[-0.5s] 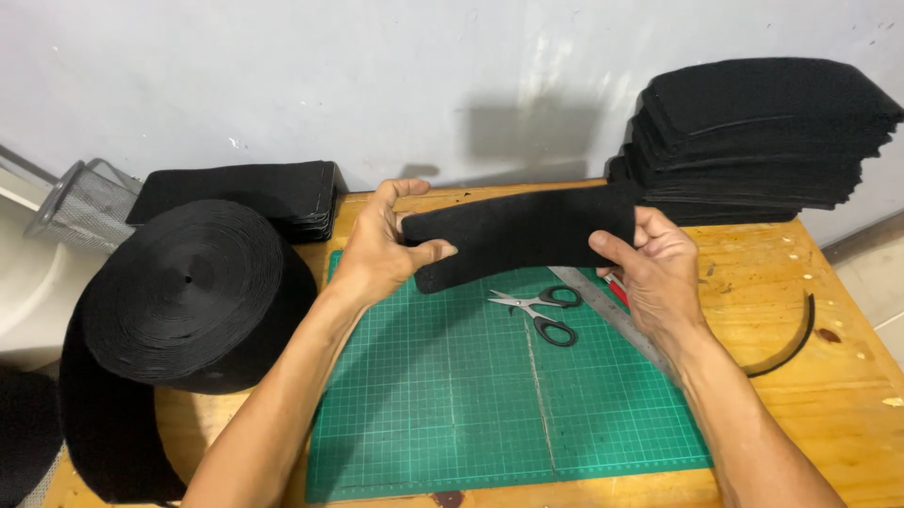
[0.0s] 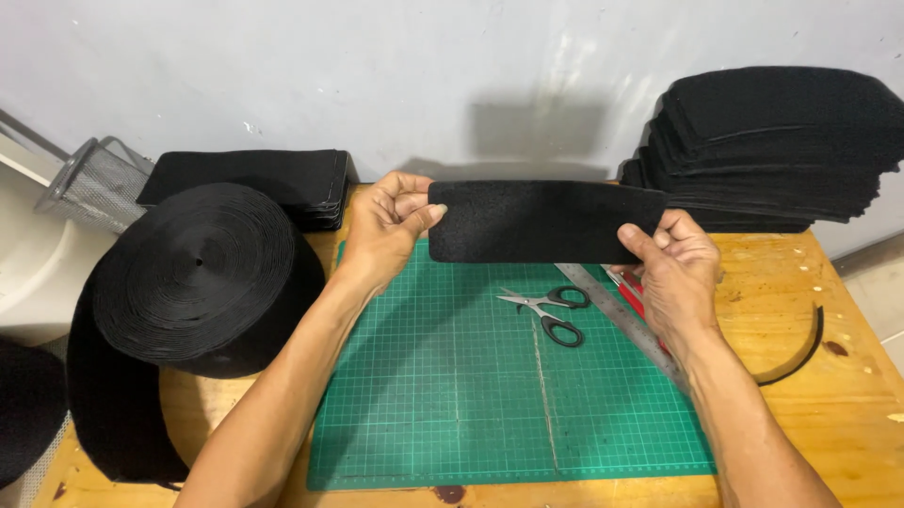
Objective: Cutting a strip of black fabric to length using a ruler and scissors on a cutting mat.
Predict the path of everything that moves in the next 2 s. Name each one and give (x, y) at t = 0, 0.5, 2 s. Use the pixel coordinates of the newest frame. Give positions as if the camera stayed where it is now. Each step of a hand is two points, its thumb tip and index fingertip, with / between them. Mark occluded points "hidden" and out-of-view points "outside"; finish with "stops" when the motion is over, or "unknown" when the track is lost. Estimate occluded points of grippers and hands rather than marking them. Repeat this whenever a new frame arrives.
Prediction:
black fabric strip: (544, 222) (557, 216) (776, 103)
left hand: (434, 208)/(430, 187) (448, 205)/(440, 186) (687, 87)/(675, 84)
right hand: (626, 232)/(642, 229) (649, 221)/(667, 223) (896, 98)/(902, 86)

